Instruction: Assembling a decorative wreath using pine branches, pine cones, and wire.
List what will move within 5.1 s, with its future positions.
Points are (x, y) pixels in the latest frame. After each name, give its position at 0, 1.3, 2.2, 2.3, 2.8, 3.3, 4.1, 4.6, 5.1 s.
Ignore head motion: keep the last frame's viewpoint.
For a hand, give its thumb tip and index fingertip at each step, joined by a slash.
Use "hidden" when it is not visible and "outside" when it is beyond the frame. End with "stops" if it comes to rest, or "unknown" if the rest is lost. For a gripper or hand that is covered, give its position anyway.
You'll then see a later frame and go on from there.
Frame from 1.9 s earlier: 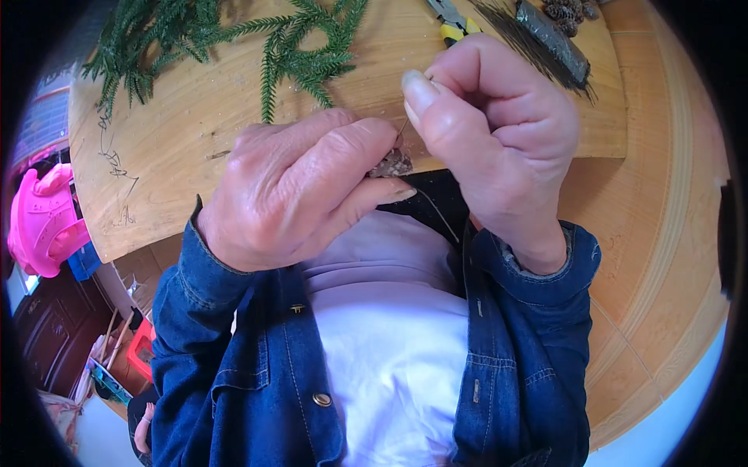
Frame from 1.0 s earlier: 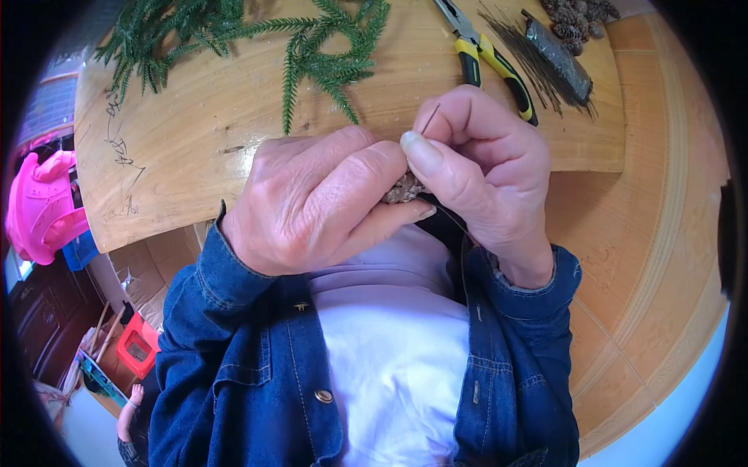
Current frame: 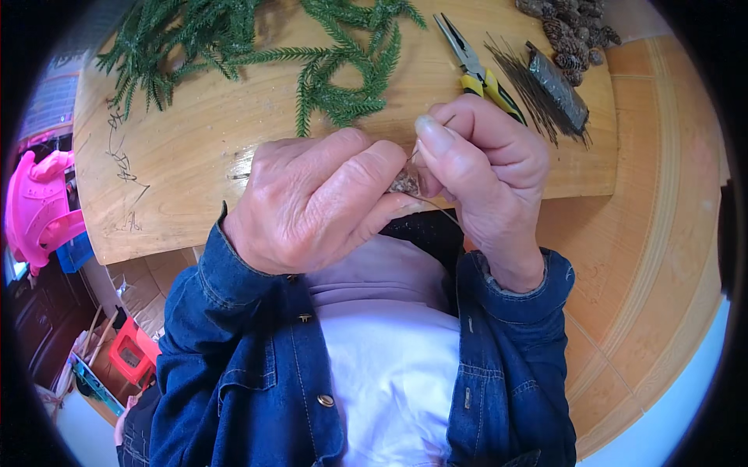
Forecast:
small brown pine cone: (404, 182) (398, 201) (396, 211) (389, 217) (376, 248) (368, 236) (356, 226) (376, 229) (394, 212)
thin brown wire: (414, 163) (410, 181) (411, 192) (407, 191) (403, 231) (416, 181) hidden hidden hidden
left hand: (404, 200)/(401, 153) (393, 211)/(405, 194) (383, 214)/(401, 197) (375, 212)/(401, 200) (358, 230)/(401, 231) (354, 219)/(391, 216) (372, 244)/(372, 216) (381, 262)/(383, 229) (389, 226)/(383, 208)
right hand: (423, 129)/(428, 161) (427, 180)/(431, 189) (428, 191)/(427, 196) (418, 195)/(422, 194) (401, 248)/(417, 226) (391, 238)/(398, 224) (396, 232)/(398, 217) (412, 229)/(417, 220) (411, 206)/(428, 204)

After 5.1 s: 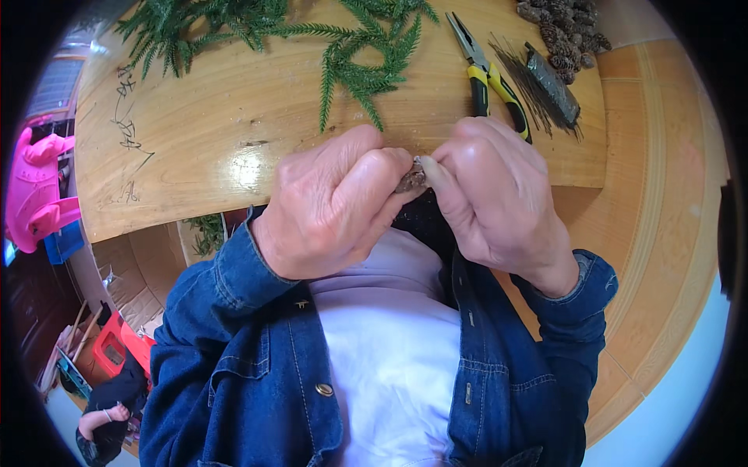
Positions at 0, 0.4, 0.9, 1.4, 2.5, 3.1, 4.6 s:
small brown pine cone: (410, 177) (422, 170) (395, 142) (441, 129) (454, 108) (442, 105) (499, 97)
thin brown wire: hidden hidden (435, 127) (466, 119) (458, 86) (493, 87) (509, 72)
small green pine branch ring: (365, 60) (365, 60) (365, 60) (365, 60) (358, 74) (333, 88) (365, 99)
left hand: (403, 194)/(402, 171) (403, 185)/(405, 165) (394, 159)/(390, 130) (376, 167)/(394, 111) (324, 87)/(342, 73) (285, 71)/(336, 45) (330, 100)/(334, 70)
right hand: (428, 169)/(445, 166) (435, 156)/(454, 167) (433, 162)/(428, 138) (438, 142)/(433, 97) (455, 114)/(444, 81) (464, 88)/(436, 74) (514, 98)/(495, 69)

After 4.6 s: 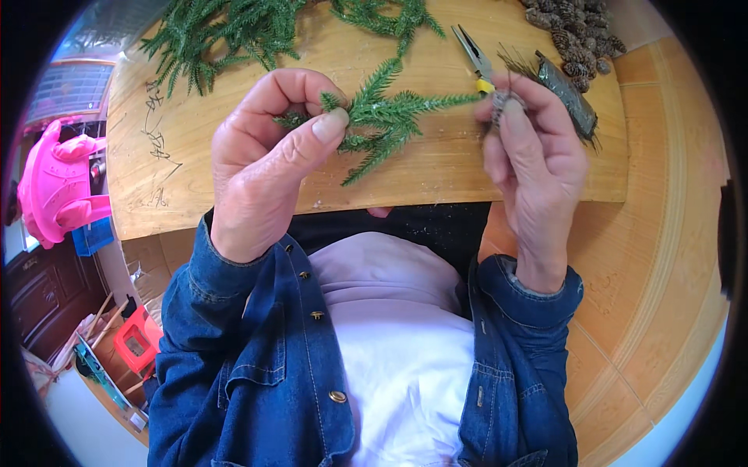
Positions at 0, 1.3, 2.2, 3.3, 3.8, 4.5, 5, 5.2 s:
small brown pine cone: (500, 111) (461, 124) (457, 125) (393, 201) (376, 189) (386, 189) (448, 172) (455, 170)
thin brown wire: (508, 84) (474, 101) (472, 99) (393, 155) (364, 157) (406, 148) (431, 144) (440, 142)
small green pine branch ring: (365, 120) (407, 141) (409, 140) (383, 131) (383, 129) (391, 135) (396, 148) (397, 146)
left hand: (329, 123)/(335, 94) (351, 125)/(357, 99) (372, 134)/(378, 110) (346, 121)/(350, 112) (362, 129)/(365, 123) (362, 137)/(366, 120) (344, 136)/(359, 117) (344, 136)/(360, 114)
right hand: (514, 112)/(495, 82) (478, 122)/(459, 107) (477, 122)/(453, 103) (385, 228)/(385, 169) (395, 199)/(370, 159) (397, 205)/(390, 161) (455, 192)/(455, 144) (460, 186)/(457, 149)

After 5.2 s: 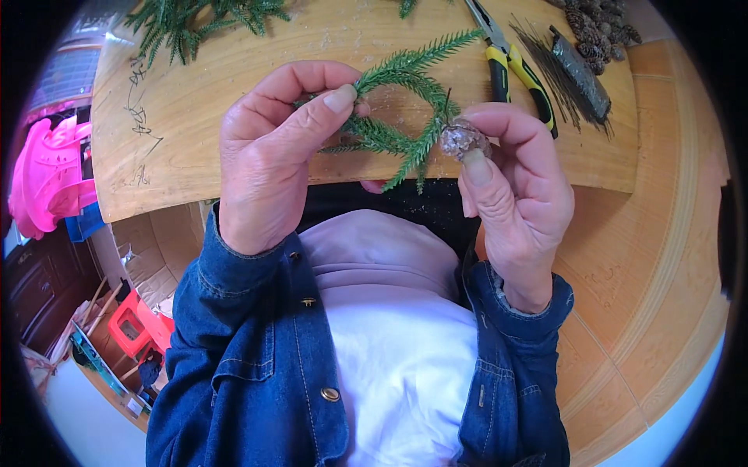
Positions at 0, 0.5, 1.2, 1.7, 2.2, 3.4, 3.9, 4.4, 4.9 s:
small brown pine cone: (464, 140) (435, 143) (438, 158) (427, 136) (440, 134) (410, 117) (433, 101) (434, 106) (390, 124)
thin brown wire: (448, 107) (403, 116) hidden hidden hidden (359, 79) (353, 81) (346, 83) (340, 85)
small green pine branch ring: (397, 110) (391, 106) (391, 105) (397, 90) (397, 83) (387, 88) (383, 72) (357, 72) (342, 98)
left hand: (336, 97)/(356, 74) (341, 96)/(349, 78) (344, 97)/(356, 79) (358, 106)/(348, 78) (359, 119)/(355, 88) (362, 127)/(359, 96) (374, 126)/(365, 93) (362, 127)/(342, 105) (319, 145)/(311, 109)
right hand: (470, 157)/(467, 117) (452, 153)/(447, 116) (449, 161)/(447, 119) (441, 147)/(443, 120) (446, 151)/(453, 120) (417, 136)/(423, 97) (432, 117)/(449, 82) (425, 130)/(432, 90) (391, 148)/(398, 101)

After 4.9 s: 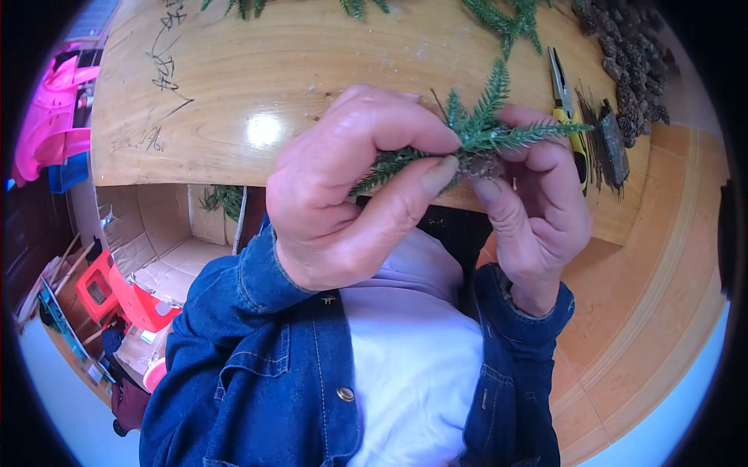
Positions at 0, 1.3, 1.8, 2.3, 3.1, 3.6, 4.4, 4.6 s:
small brown pine cone: (480, 165) (477, 184) (464, 193) (465, 222) (437, 222) (421, 233) (433, 233) (435, 232)
thin brown wire: (441, 107) (444, 136) (457, 138) (461, 146) (468, 159) hidden hidden hidden
small green pine branch ring: (470, 138) (465, 158) (463, 165) (455, 199) (428, 209) (421, 214) stops
left hand: (427, 172)/(437, 136) (444, 176)/(457, 144) (437, 164)/(455, 144) (447, 182)/(468, 166) (444, 172)/(444, 163) (440, 197)/(441, 184) (427, 205)/(434, 184) (431, 208)/(438, 187)
right hand: (475, 186)/(494, 146) (464, 194)/(488, 173) (475, 218)/(502, 199) (479, 186)/(502, 168) (480, 169)/(497, 166) (470, 184)/(484, 188) (473, 212)/(484, 200) (472, 211)/(489, 202)

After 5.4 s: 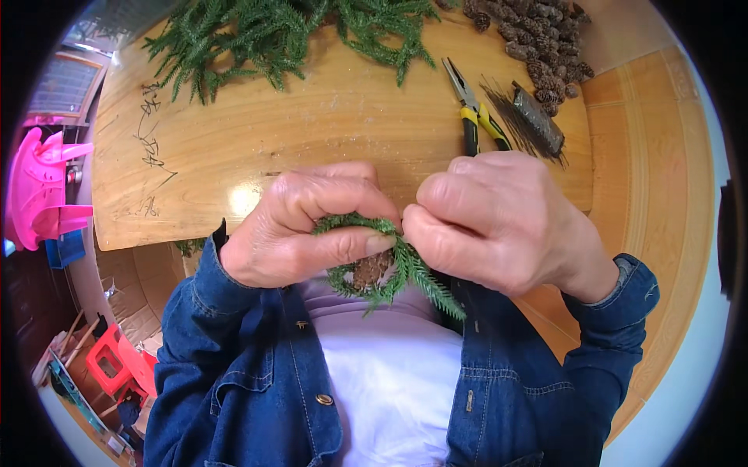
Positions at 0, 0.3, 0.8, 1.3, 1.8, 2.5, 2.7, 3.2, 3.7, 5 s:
small brown pine cone: (373, 267) (376, 259) (380, 249) (374, 221) (368, 195) (371, 202) (369, 201) (370, 209) (367, 208) (354, 202)
thin brown wire: hidden hidden (408, 217) (385, 176) (364, 141) (372, 148) (372, 143) (381, 150) (374, 152) hidden
small green pine branch ring: (369, 255) (398, 221) (379, 244) (389, 221) (355, 190) (360, 198) (360, 194) (364, 202) (361, 201) (357, 196)
yellow and black needle-nose pliers: (476, 113) (476, 113) (476, 113) (476, 113) (476, 113) (490, 139) (485, 199) (463, 212) (456, 204) (461, 200)
left hand: (377, 248)/(388, 226) (370, 218)/(387, 198) (373, 232)/(393, 212) (369, 211)/(375, 189) (354, 172)/(353, 153) (365, 172)/(366, 159) (364, 165)/(366, 153) (371, 168)/(375, 156) (368, 168)/(372, 158) (360, 154)/(368, 151)
right hand: (440, 237)/(429, 221) (423, 234)/(439, 225) (439, 214)/(439, 204) (455, 221)/(467, 204) (475, 179)/(498, 140) (506, 209)/(496, 196) (496, 256)/(483, 239) (482, 274)/(470, 247) (471, 263)/(465, 241) (487, 233)/(478, 210)

